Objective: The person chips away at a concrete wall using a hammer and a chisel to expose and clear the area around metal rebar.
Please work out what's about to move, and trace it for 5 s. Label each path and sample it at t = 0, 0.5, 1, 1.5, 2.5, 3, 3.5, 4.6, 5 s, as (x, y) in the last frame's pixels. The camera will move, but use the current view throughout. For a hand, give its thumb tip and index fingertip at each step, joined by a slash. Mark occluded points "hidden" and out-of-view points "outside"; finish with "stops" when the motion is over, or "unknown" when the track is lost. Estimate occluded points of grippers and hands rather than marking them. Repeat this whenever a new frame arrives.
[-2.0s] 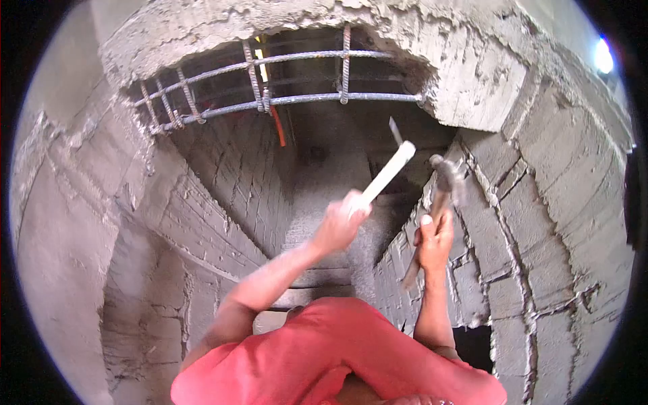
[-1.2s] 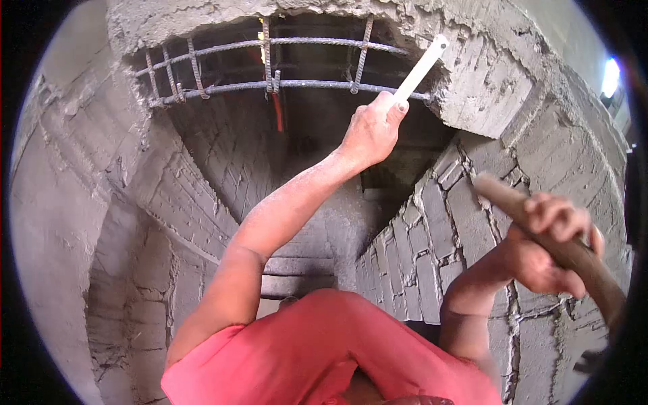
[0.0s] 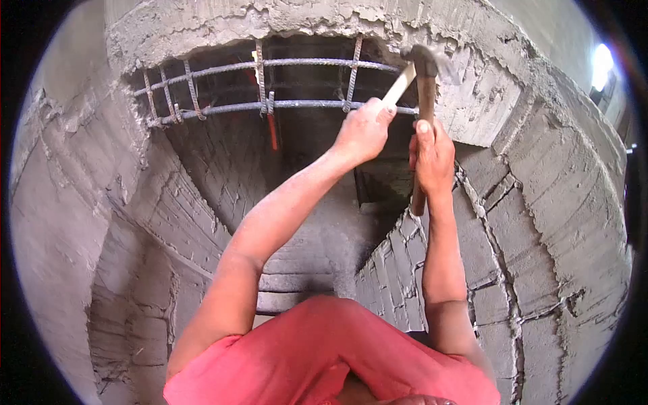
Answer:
claw hammer with wooden handle: (425, 116) (480, 144) (493, 179) (489, 157) (506, 153) (528, 207) (540, 237) (441, 120) (453, 140)
chisel with white handle: (397, 91) (413, 143) (415, 184) (411, 128) (404, 82) (401, 83) (403, 84) stops
left hand: (390, 104)/(381, 112) (390, 166)/(381, 169) (391, 202)/(380, 202) (395, 152)/(386, 159) (398, 105)/(390, 118) (392, 105)/(385, 115) (398, 106)/(388, 117) (404, 102)/(396, 117) (403, 100)/(395, 116)
right hand: (424, 119)/(417, 132) (472, 150)/(460, 116) (461, 167)/(467, 138) (474, 162)/(468, 142) (498, 163)/(473, 136) (523, 246)/(507, 177) (535, 296)/(548, 214) (431, 130)/(422, 136) (426, 134)/(421, 142)

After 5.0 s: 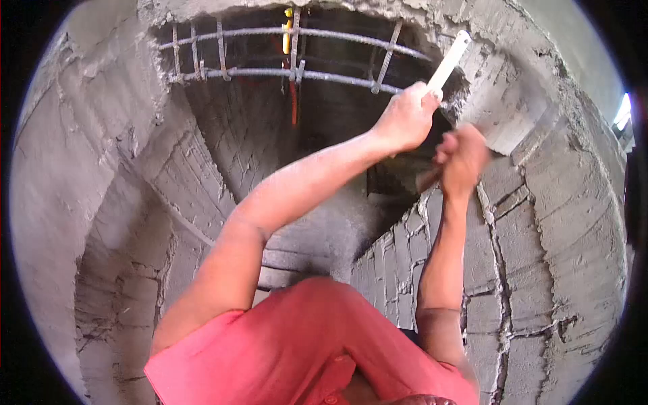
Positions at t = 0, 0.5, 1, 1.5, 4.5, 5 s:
claw hammer with wooden handle: (481, 137) (474, 112) (474, 124) (469, 123) (460, 138) (452, 128)
chisel with white handle: (443, 71) (444, 74) (442, 74) (442, 73) (424, 76) (421, 70)
left hand: (438, 89)/(427, 103) (437, 89)/(425, 107) (435, 86)/(422, 109) (433, 84)/(421, 109) (416, 90)/(400, 106) (407, 85)/(392, 93)
right hand: (456, 126)/(448, 134) (467, 118)/(452, 128) (467, 133)/(450, 135) (469, 125)/(445, 126) (442, 137)/(445, 140) (431, 135)/(433, 144)

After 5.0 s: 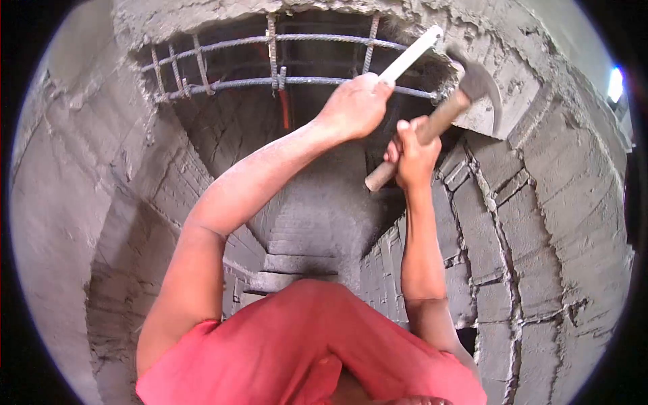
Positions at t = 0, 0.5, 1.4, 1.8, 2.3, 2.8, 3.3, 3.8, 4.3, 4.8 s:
claw hammer with wooden handle: (440, 119) (466, 223) (474, 125) (444, 109) (467, 124) (476, 203) (517, 207) (430, 140) (467, 116) (527, 228)
chisel with white handle: (402, 63) (410, 69) (416, 67) (404, 64) (401, 65) (411, 88) (417, 71) (403, 56) (392, 55) (402, 64)
left hand: (388, 80)/(375, 90) (410, 90)/(401, 92) (412, 96)/(401, 108) (403, 92)/(395, 108) (397, 91)/(395, 109) (409, 108)/(393, 109) (412, 95)/(396, 107) (393, 80)/(384, 92) (386, 80)/(381, 94) (389, 76)/(383, 89)
right hand: (420, 129)/(423, 138) (446, 217)/(441, 217) (477, 108)/(461, 111) (462, 108)/(447, 115) (469, 122)/(453, 130) (470, 204)/(459, 206) (528, 223)/(512, 188) (434, 144)/(413, 148) (484, 133)/(455, 122) (523, 260)/(512, 168)

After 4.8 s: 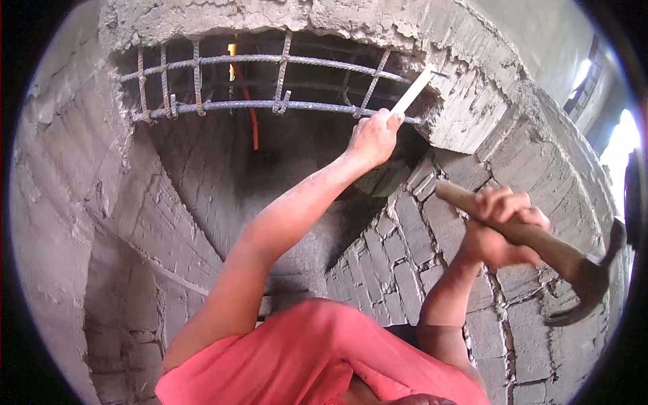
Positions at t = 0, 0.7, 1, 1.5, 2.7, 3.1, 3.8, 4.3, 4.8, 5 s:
claw hammer with wooden handle: (532, 237) (482, 194) (480, 194) (480, 196) (493, 177) (546, 249) (464, 158) (548, 306) (532, 242) (511, 190)
chisel with white handle: (408, 98) (427, 198) (426, 197) (423, 107) (423, 103) (420, 103) (421, 103) (444, 114) (437, 103) (436, 101)
left hand: (398, 110)/(387, 120) (405, 210)/(390, 208) (406, 207)/(398, 204) (411, 131)/(405, 122) (410, 125)/(406, 117) (408, 125)/(403, 118) (411, 116)/(404, 115) (428, 138)/(427, 122) (425, 133)/(421, 113) (425, 131)/(422, 113)
right hand: (532, 256)/(519, 200) (471, 184)/(464, 162) (472, 184)/(464, 168) (485, 207)/(467, 181) (475, 171)/(461, 162) (548, 276)/(535, 220) (466, 160)/(449, 160) (546, 352)/(568, 304) (542, 264)/(534, 223) (502, 186)/(484, 167)

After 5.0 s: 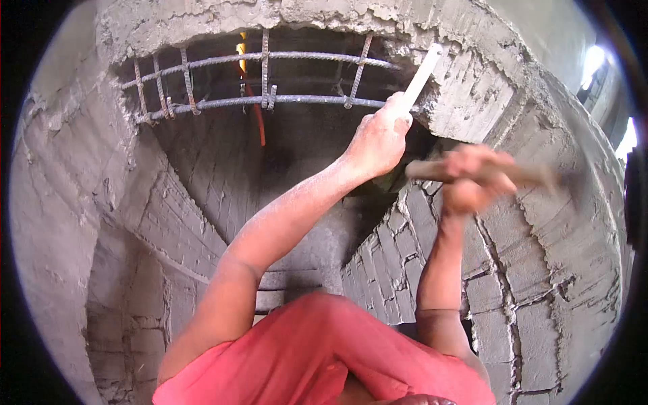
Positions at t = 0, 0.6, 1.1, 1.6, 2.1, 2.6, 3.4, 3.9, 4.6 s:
claw hammer with wooden handle: (506, 175) (504, 195) (458, 192) (472, 189) (425, 126) (440, 138) (425, 126) (425, 132) (529, 228)
chisel with white handle: (418, 82) (420, 130) (406, 208) (395, 99) (390, 93) (390, 91) (389, 88) stops
left hand: (408, 114)/(405, 96) (403, 160)/(399, 145) (387, 223)/(385, 208) (384, 119)/(373, 123) (378, 110)/(366, 117) (376, 112)/(364, 121) (379, 107)/(368, 114) (375, 106)/(364, 111) (372, 102)/(359, 112)
right hand: (494, 171)/(475, 150) (497, 189)/(497, 168) (438, 187)/(438, 181) (480, 202)/(454, 176) (416, 139)/(411, 147) (445, 148)/(419, 146) (431, 148)/(416, 153) (427, 140)/(418, 148) (523, 257)/(506, 184)

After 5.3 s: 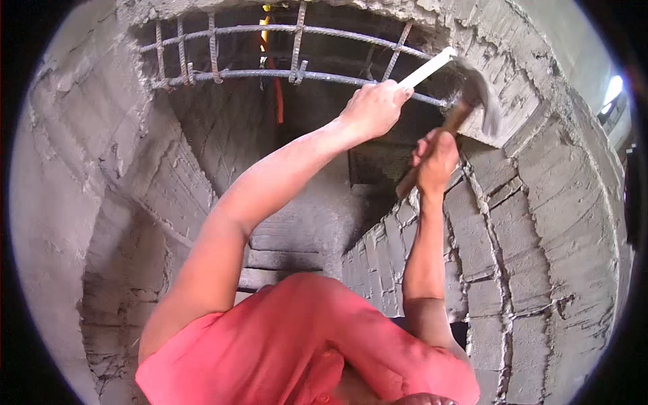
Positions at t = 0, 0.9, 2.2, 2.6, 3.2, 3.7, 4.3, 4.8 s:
claw hammer with wooden handle: (451, 124) (487, 171) (506, 153) (443, 105) (469, 128) (452, 124) (444, 118) (456, 119)
chisel with white handle: (420, 74) (421, 72) (409, 65) (411, 70) (407, 65) (412, 68) (415, 66) (409, 69)
left hand: (406, 89)/(390, 97) (407, 87)/(392, 95) (396, 76)/(383, 89) (400, 81)/(389, 93) (399, 75)/(391, 88) (400, 82)/(391, 93) stops
right hand: (456, 145)/(442, 138) (460, 171)/(453, 148) (496, 165)/(474, 147) (440, 115)/(425, 133) (478, 134)/(450, 131) (444, 125)/(427, 136) (441, 120)/(424, 131) (452, 126)/(437, 128)

